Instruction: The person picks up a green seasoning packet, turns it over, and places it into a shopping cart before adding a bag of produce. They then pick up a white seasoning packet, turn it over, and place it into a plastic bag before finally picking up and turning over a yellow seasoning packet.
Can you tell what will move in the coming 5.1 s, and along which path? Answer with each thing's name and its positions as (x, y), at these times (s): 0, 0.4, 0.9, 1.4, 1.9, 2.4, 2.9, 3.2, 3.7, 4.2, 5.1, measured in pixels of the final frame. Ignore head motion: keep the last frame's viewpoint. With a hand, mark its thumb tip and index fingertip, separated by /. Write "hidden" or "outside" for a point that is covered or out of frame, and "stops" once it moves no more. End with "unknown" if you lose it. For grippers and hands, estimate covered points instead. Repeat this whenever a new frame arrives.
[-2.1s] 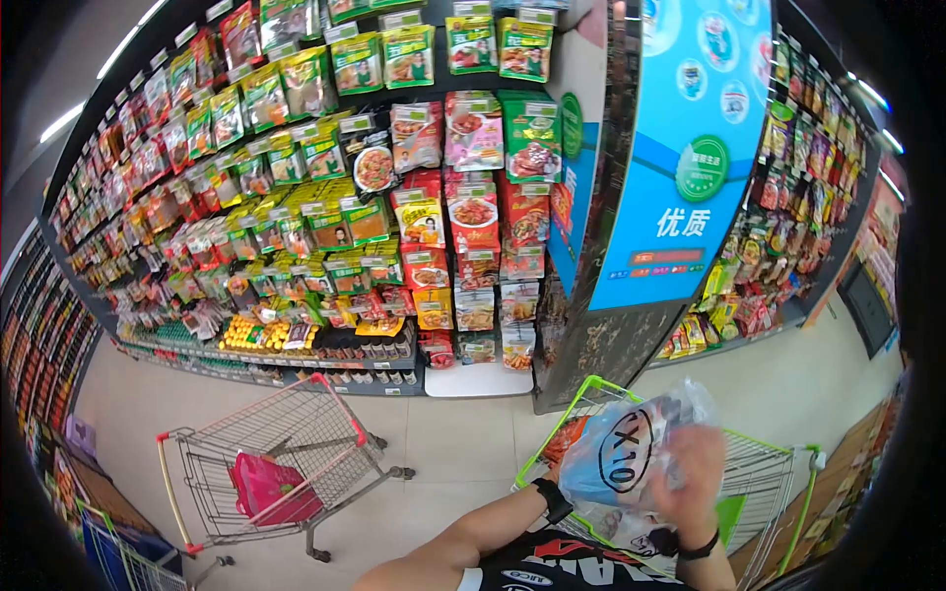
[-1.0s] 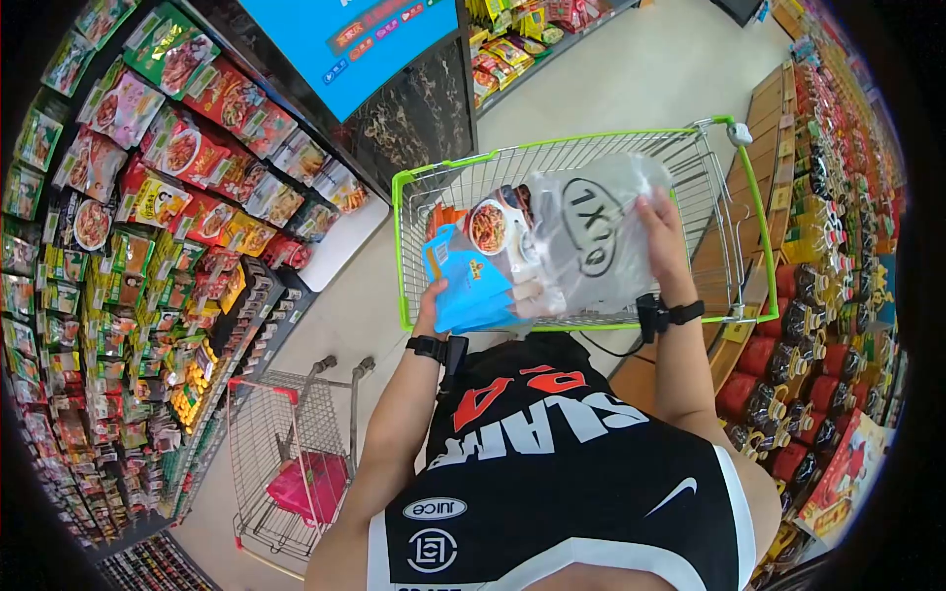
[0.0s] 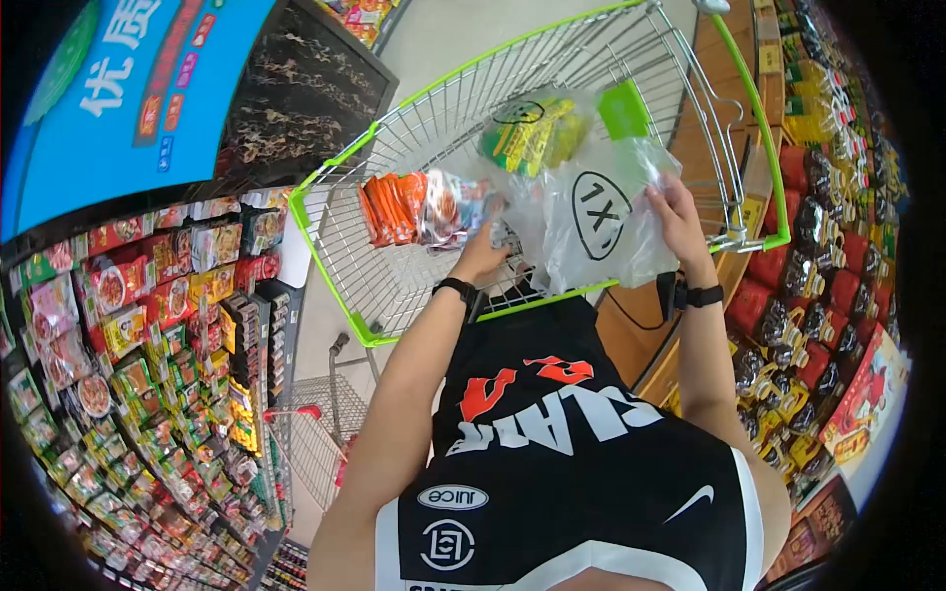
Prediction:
clear plastic bag with oval logo: (594, 216) (626, 149) (570, 125) stops
white seasoning packet with blue back: hidden hidden hidden hidden (459, 235) (364, 466) (356, 515) (360, 527) (365, 514) (367, 495) (401, 494)
left hand: (505, 247)/(490, 213) (452, 256)/(449, 252) (435, 293)/(431, 284) (434, 363)/(432, 361) (436, 378)/(429, 370) (381, 479)/(359, 461) (374, 528)/(354, 525) (369, 536)/(350, 534) (404, 546)/(376, 526) (405, 497)/(394, 490) (420, 492)/(409, 483)
right hand: (650, 189)/(644, 180) (681, 143)/(678, 131) (563, 175)/(568, 154) (514, 243)/(510, 226) (471, 222)/(474, 214) (408, 468)/(403, 467) (384, 501)/(362, 489) (378, 516)/(364, 506) (381, 495)/(366, 483) (385, 502)/(363, 486) (408, 505)/(398, 496)

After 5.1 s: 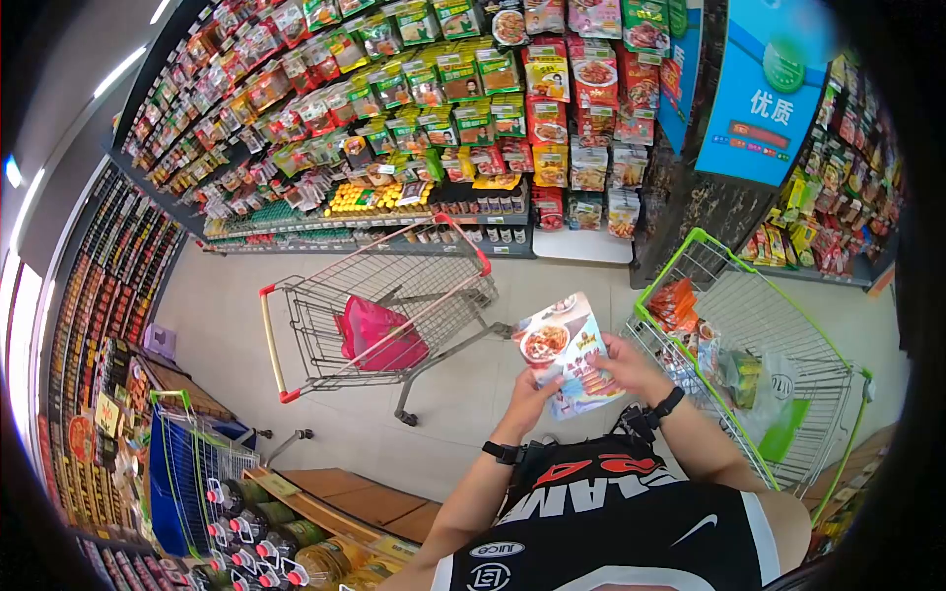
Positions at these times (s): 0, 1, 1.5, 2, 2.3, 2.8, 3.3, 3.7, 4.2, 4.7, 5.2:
white seasoning packet with blue back: (568, 355) (544, 374) (549, 374) (553, 381) (564, 392) (569, 391) (575, 379) (567, 365) (591, 353) (537, 358) (549, 372)
left hand: (559, 379)/(558, 365) (555, 394)/(548, 374) (555, 402)/(552, 385) (557, 409)/(556, 396) (564, 419)/(564, 405) (567, 417)/(566, 401) (563, 416)/(563, 404) (566, 410)/(562, 401) (585, 413)/(585, 388) (568, 397)/(558, 372) (549, 408)/(547, 380)
right hand: (588, 359)/(580, 348) (566, 392)/(566, 382) (570, 391)/(567, 382) (570, 392)/(569, 384) (572, 390)/(573, 376) (575, 387)/(575, 378) (583, 375)/(584, 365) (588, 371)/(600, 347) (599, 373)/(582, 368) (580, 392)/(565, 363) (575, 403)/(567, 398)

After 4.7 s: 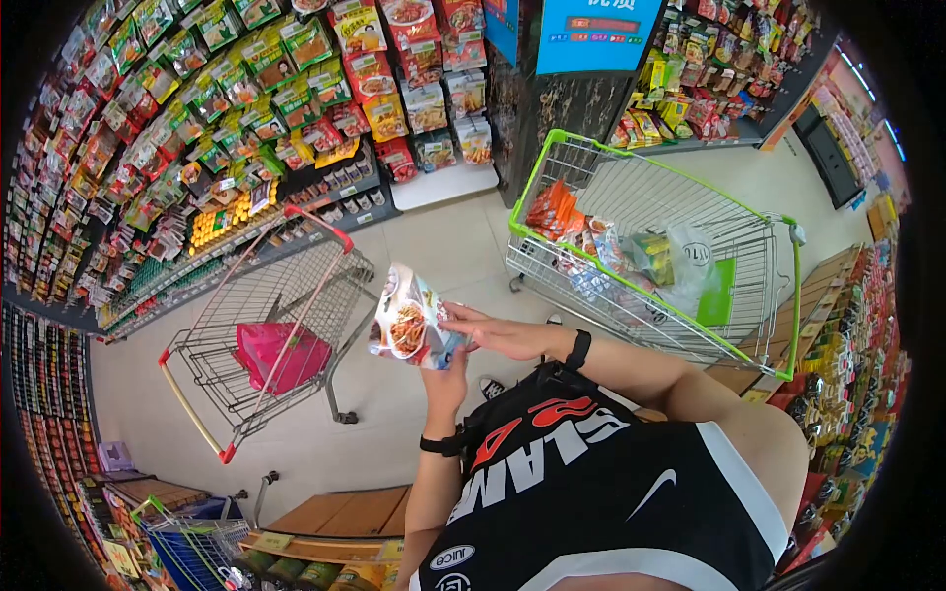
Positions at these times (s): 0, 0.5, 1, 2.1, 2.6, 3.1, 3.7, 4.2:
white seasoning packet with blue back: (415, 322) (435, 332) (431, 333) (443, 313) (481, 273) (537, 207) (526, 167) (461, 165)
green-trimmed shopping cart: (659, 251) (659, 251) (659, 251) (659, 251) (658, 234) (674, 212) (678, 194) (666, 195)
left hand: (468, 349)/(446, 326) (452, 367)/(439, 338) (450, 367)/(436, 339) (463, 347)/(449, 320) (495, 303)/(482, 278) (549, 233)/(541, 214) (543, 187)/(537, 178) (467, 178)/(469, 170)
right hand: (473, 342)/(447, 316) (474, 354)/(466, 351) (471, 352)/(464, 344) (485, 329)/(480, 326) (565, 257)/(563, 243) (577, 229)/(578, 225) (598, 194)/(602, 186) (613, 192)/(620, 195)

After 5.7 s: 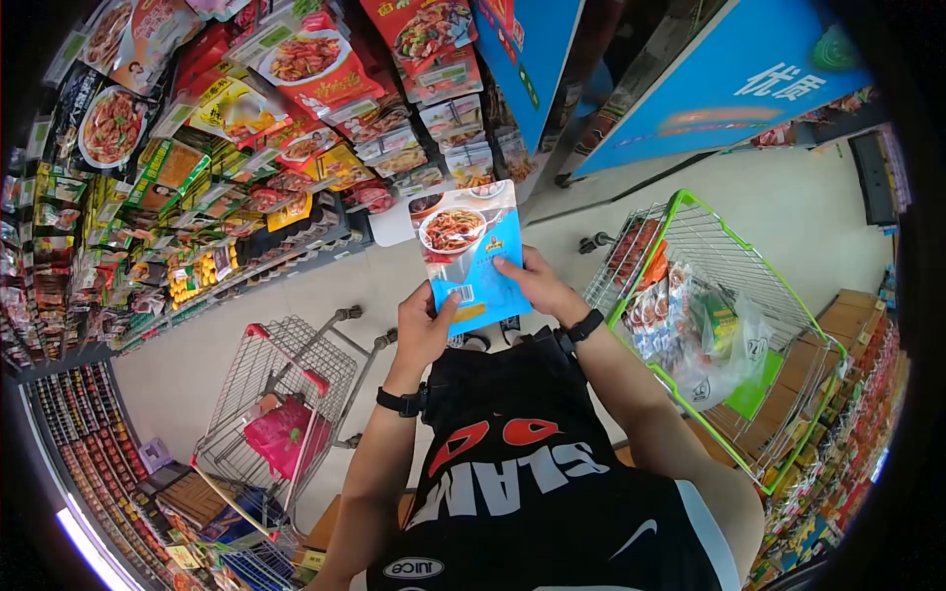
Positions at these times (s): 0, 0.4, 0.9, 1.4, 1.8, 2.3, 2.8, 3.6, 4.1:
white seasoning packet with blue back: (471, 256) (489, 243) (486, 240) (485, 242) (484, 244) (478, 257) (482, 265) (685, 273) hidden
left hand: (457, 294)/(457, 286) (471, 281)/(470, 277) (468, 277)/(468, 269) (458, 275)/(467, 274) (459, 275)/(466, 273) (456, 281)/(465, 280) (459, 285)/(465, 282) (530, 317)/(530, 304) (509, 353)/(508, 343)
right hand: (495, 260)/(485, 257) (513, 245)/(501, 245) (509, 242)/(497, 241) (508, 241)/(497, 241) (506, 242)/(496, 238) (499, 262)/(494, 249) (498, 274)/(495, 258) (695, 286)/(690, 277) (710, 309)/(718, 298)

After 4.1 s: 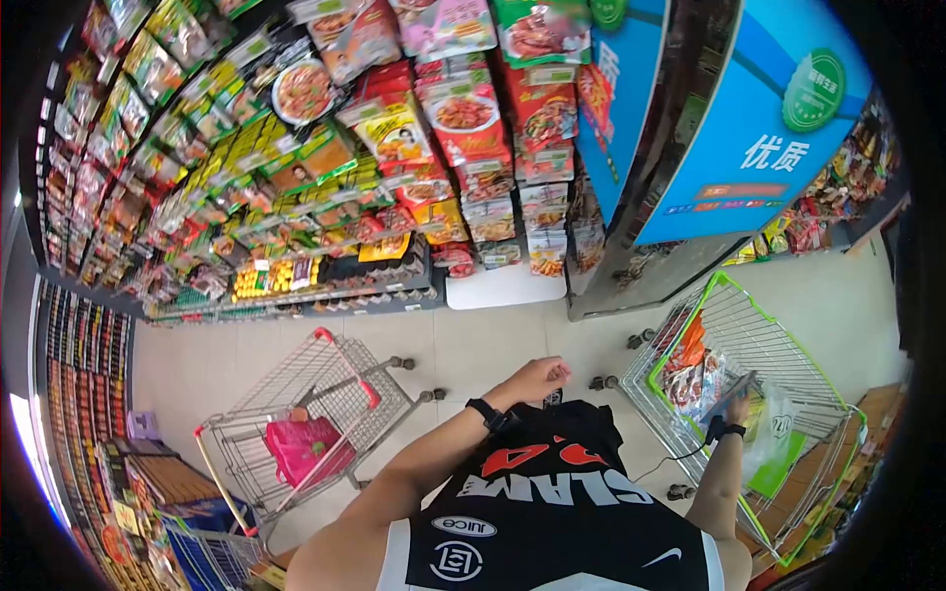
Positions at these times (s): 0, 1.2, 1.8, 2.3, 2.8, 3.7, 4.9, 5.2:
green-trimmed shopping cart: (745, 411) (727, 432) (722, 444) (731, 437) (749, 435) (775, 409) (765, 430) (763, 428)
red-trimmed shopping cart holding a pink bag: (293, 428) (304, 430) (323, 435) (338, 439) (349, 461) (374, 478) (402, 472) (401, 468)
left hand: (568, 378)/(568, 373) (336, 453)/(331, 458) (368, 450)/(361, 455) (390, 445)/(382, 452) (406, 480)/(392, 466) (434, 507)/(427, 507) (470, 496)/(458, 499) (470, 499)/(459, 498)
right hand: (737, 392)/(744, 384) (666, 438)/(695, 403) (663, 444)/(685, 405) (665, 445)/(692, 406) (683, 433)/(702, 399) (751, 445)/(760, 438) (734, 449)/(744, 450) (731, 444)/(739, 444)

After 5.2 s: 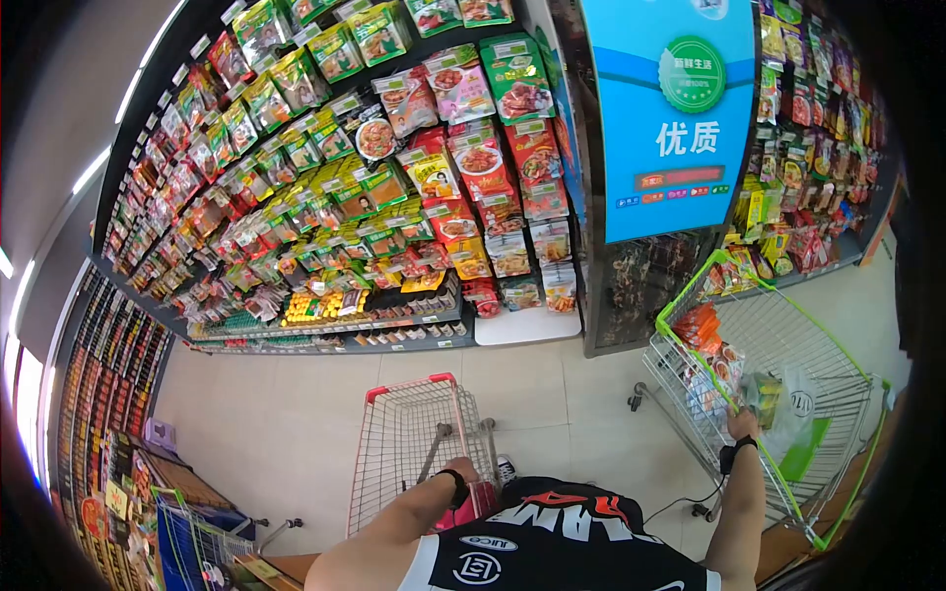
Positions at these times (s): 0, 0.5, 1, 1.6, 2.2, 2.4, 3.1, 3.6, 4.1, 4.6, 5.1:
green-trimmed shopping cart: (766, 393) (760, 391) (762, 393) (760, 388) (758, 381) (758, 380) (754, 372) (758, 382) (747, 382) (732, 399) (709, 408)
red-trimmed shopping cart holding a pink bag: (415, 455) (406, 469) (398, 469) (348, 481) (348, 481) (348, 481) (348, 481) (348, 481) (399, 447) (396, 438) (390, 436)
left hand: (476, 478)/(466, 478) (467, 492)/(458, 487) (456, 483)/(452, 483) (543, 454)/(558, 391) outside outside outside (473, 400)/(494, 357) (442, 454)/(440, 458) (451, 465)/(449, 467) (451, 460)/(445, 464)
right hand: (730, 406)/(742, 411) (729, 405)/(740, 412) (729, 405)/(740, 412) (727, 405)/(740, 411) (729, 403)/(739, 409) (731, 403)/(741, 408) (729, 404)/(739, 407) (727, 408)/(740, 405) (712, 414)/(731, 412) (697, 443)/(726, 430) (674, 460)/(706, 453)

